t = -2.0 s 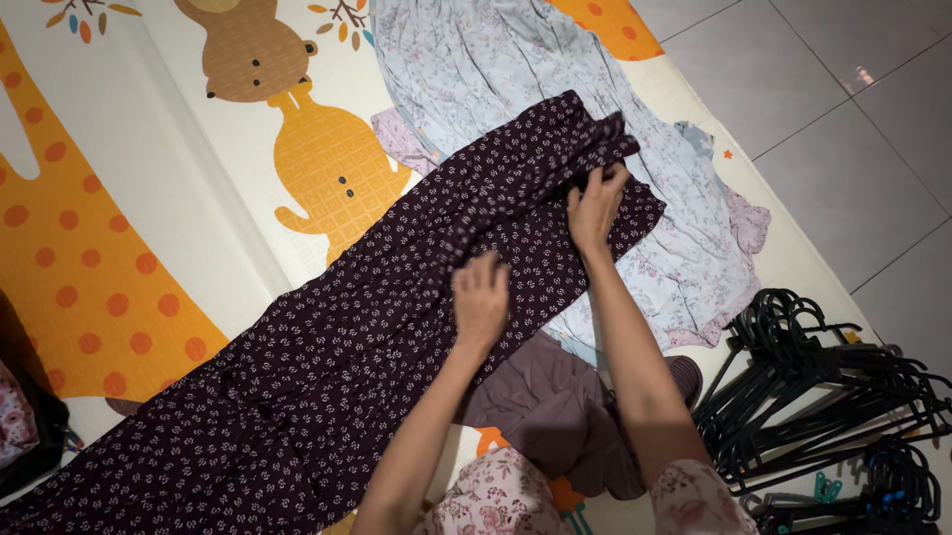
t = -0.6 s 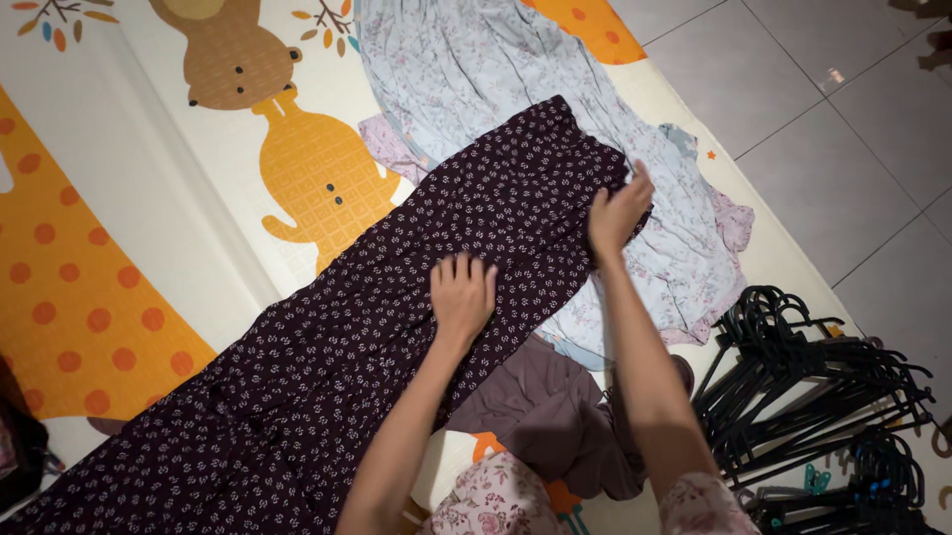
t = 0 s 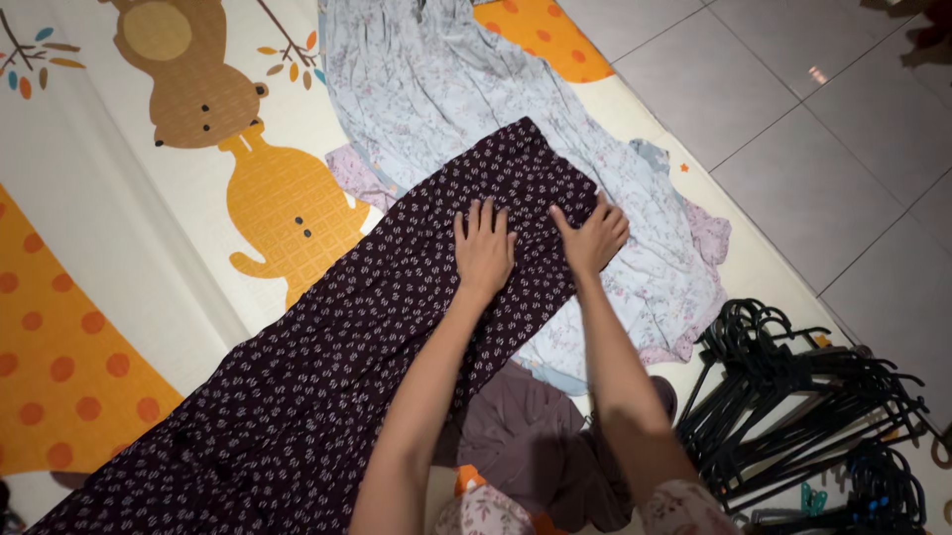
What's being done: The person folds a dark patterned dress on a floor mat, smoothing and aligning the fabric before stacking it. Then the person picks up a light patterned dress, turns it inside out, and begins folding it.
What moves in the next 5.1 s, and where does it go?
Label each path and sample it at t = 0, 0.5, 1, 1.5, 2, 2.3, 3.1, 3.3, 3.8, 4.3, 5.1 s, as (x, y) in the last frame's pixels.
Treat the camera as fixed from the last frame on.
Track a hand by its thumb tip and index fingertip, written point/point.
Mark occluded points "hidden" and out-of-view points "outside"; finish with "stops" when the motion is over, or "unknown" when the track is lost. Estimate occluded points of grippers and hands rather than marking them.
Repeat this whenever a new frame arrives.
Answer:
dark purple patterned dress: (335, 364) (350, 352) (340, 361) (317, 403) (287, 458) (274, 443) (218, 488) (225, 479) (217, 490) (238, 459) (274, 500)
left hand: (514, 229)/(503, 205) (506, 170)/(495, 130) (512, 161)/(516, 141) (446, 155)/(456, 139) (217, 306)/(242, 292) (238, 363)/(248, 358) outside outside (119, 517)/(89, 507) (212, 495)/(162, 482) (282, 433)/(242, 411)
right hand: (549, 210)/(605, 195) (568, 211)/(595, 213) (565, 215)/(584, 215) (544, 231)/(555, 211) (321, 430)/(324, 389) (298, 462)/(297, 426) outside outside (177, 514)/(174, 469) (380, 363)/(406, 352) (337, 339)/(342, 329)

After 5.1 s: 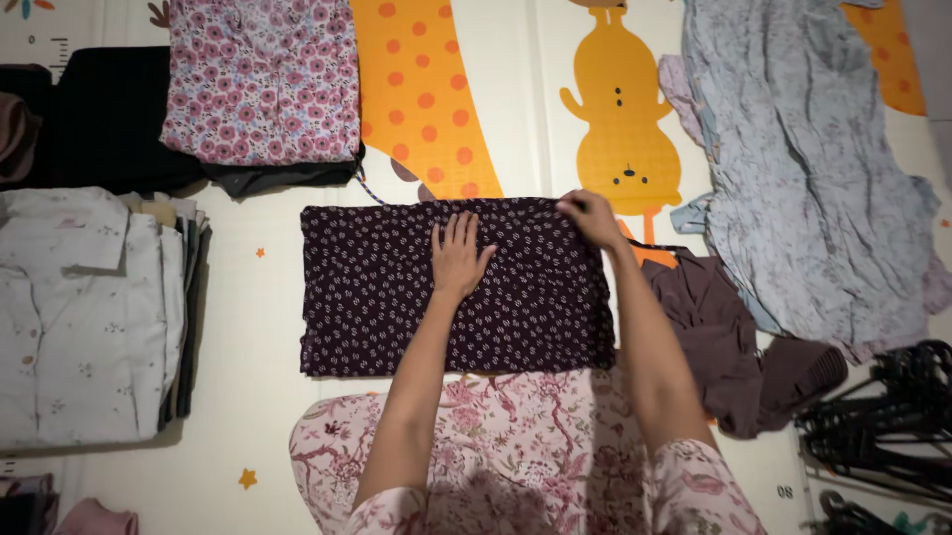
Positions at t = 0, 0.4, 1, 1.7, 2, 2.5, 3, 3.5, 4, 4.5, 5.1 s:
dark purple patterned dress: (458, 288) (463, 288) (467, 276) (471, 268) (500, 284) (445, 297) (442, 295) (446, 301) (522, 223) (489, 245) (497, 254)
left hand: (494, 245)/(471, 216) (485, 249)/(485, 215) (493, 277)/(480, 254) (541, 304)/(527, 266) (598, 318)/(579, 276) (354, 278)/(395, 283) (371, 287)/(362, 264) (524, 276)/(531, 268) (462, 169)/(466, 159) (439, 308)/(453, 289) (542, 310)/(531, 292)
right hand: (562, 204)/(565, 200) (517, 236)/(522, 216) (525, 256)/(536, 226) (586, 284)/(612, 275) (623, 276)/(618, 266) (396, 327)/(424, 259) (458, 298)/(472, 268) (496, 333)/(512, 299) (579, 225)/(582, 204) (526, 303)/(520, 293) (606, 293)/(630, 281)

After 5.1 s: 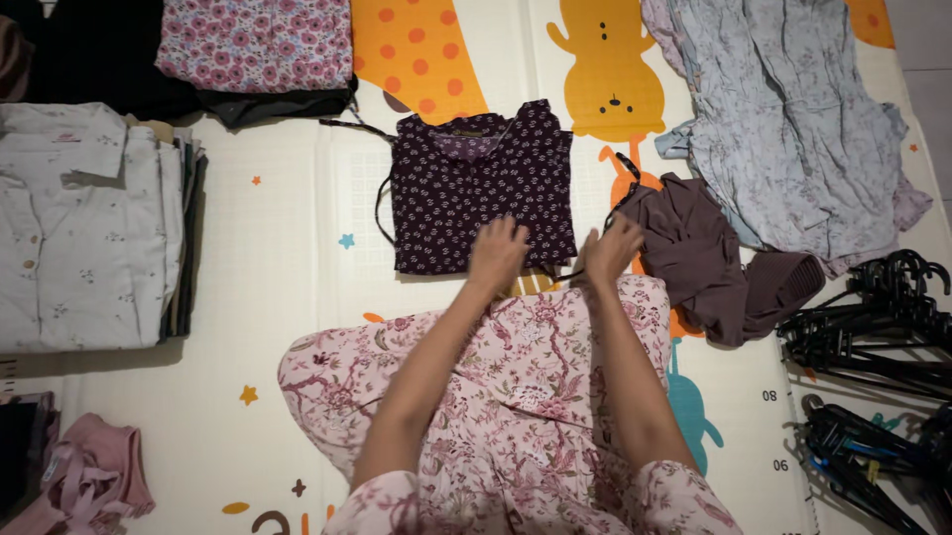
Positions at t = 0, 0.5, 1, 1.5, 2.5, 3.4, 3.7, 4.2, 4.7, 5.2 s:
left hand: (528, 245)/(518, 228) (538, 232)/(536, 203) (529, 237)/(524, 186) (547, 235)/(537, 183) (392, 203)/(371, 192) (454, 165)/(464, 180) (422, 189)/(415, 173) (396, 148)/(424, 160) (404, 164)/(403, 167) (469, 210)/(449, 179)
right hand: (591, 231)/(614, 219) (628, 207)/(628, 211) (569, 181)/(570, 161) (544, 191)/(534, 201) (424, 189)/(431, 170) (474, 170)/(473, 174) (472, 171)/(471, 179) (422, 166)/(428, 138) (508, 178)/(522, 157) (493, 209)/(510, 177)

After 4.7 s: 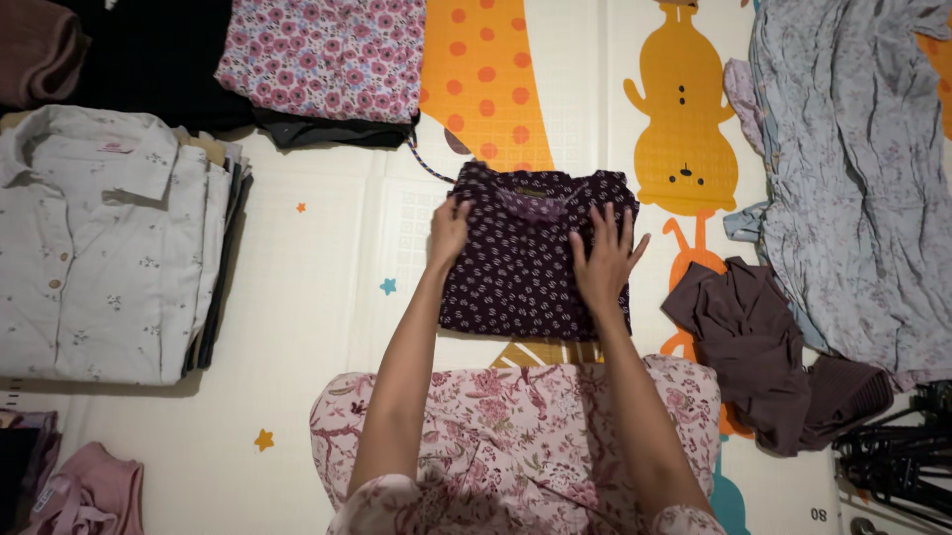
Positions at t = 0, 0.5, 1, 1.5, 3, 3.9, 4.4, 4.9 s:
dark purple patterned dress: (537, 253) (535, 249) (529, 252) (526, 260) (337, 34) stops
pale blue patterned dress: (851, 171) (851, 171) (851, 171) (851, 171) (851, 171) (851, 171) (851, 171) (794, 190)
left hand: (467, 204)/(464, 204) (526, 261)/(510, 226) (465, 254)/(436, 247) (455, 252)/(442, 243) (348, 90)/(320, 55) (485, 160)/(473, 137) (709, 252)/(711, 237) (770, 316)/(771, 303)
right hand: (573, 235)/(590, 215) (551, 262)/(573, 231) (565, 266)/(621, 259) (576, 259)/(588, 253) (353, 107)/(364, 65) (559, 167)/(582, 140) (747, 270)/(781, 257) (771, 333)/(798, 320)

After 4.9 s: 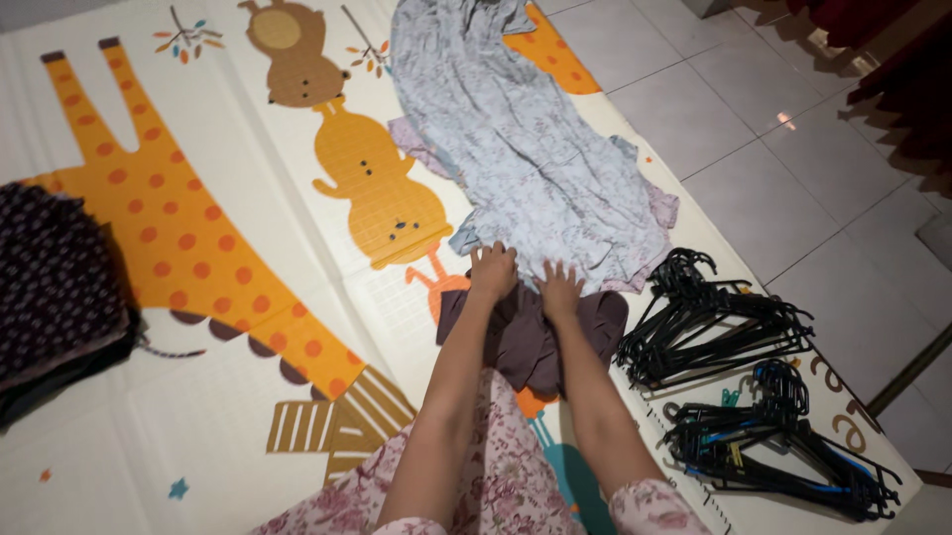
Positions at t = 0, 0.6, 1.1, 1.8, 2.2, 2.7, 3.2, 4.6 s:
pale blue patterned dress: (521, 149) (476, 153) (429, 244) (276, 312) (331, 354) (341, 350) (329, 368) (313, 387)
left hand: (516, 267)/(511, 257) (456, 190)/(482, 190) (407, 319)/(416, 304) (149, 313)/(153, 292) (317, 370)/(317, 365) (240, 392)/(232, 389) (281, 366)/(279, 356) (325, 370)/(264, 305)
right hand: (534, 275)/(546, 253) (519, 223)/(498, 226) (475, 199)/(437, 193) (318, 205)/(301, 193) (359, 293)/(351, 268) (315, 365)/(322, 358) (272, 359)/(278, 356) (308, 275)/(301, 286)

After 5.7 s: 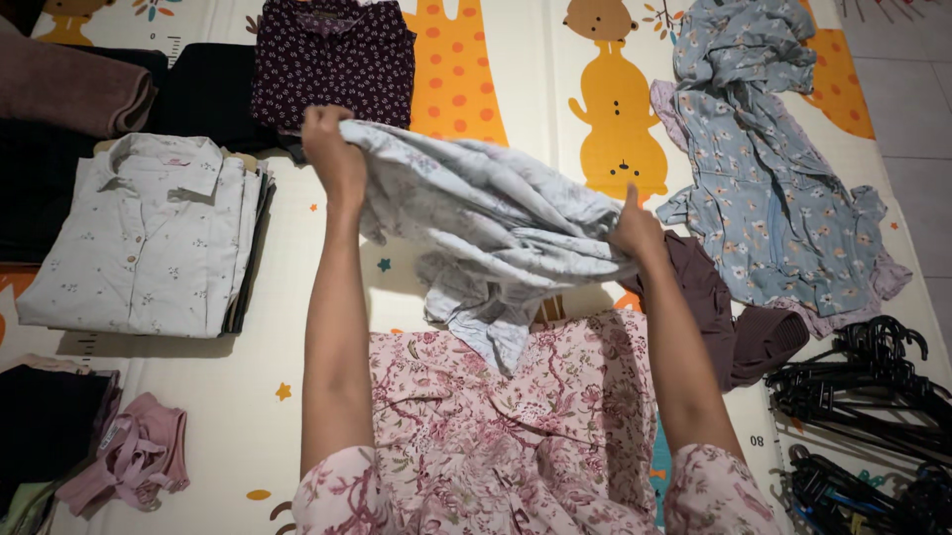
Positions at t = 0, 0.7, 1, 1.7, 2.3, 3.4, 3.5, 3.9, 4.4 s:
pale blue patterned dress: (483, 223) (497, 233) (523, 187) (484, 230) (480, 235) (509, 220) (507, 225) (508, 231) (494, 258)
left hand: (344, 148)/(353, 120) (521, 227)/(513, 218) (423, 146)/(420, 135) (479, 131)/(490, 130) (528, 193)/(514, 190) (463, 119)/(449, 123) (461, 119)/(447, 121) (546, 217)/(521, 224) (506, 217)/(511, 206)
right hand: (608, 234)/(634, 189) (578, 176)/(559, 160) (611, 169)/(606, 129) (502, 219)/(506, 195) (574, 153)/(548, 152) (609, 153)/(606, 133) (612, 147)/(607, 126) (635, 135)/(625, 112) (574, 212)/(571, 182)

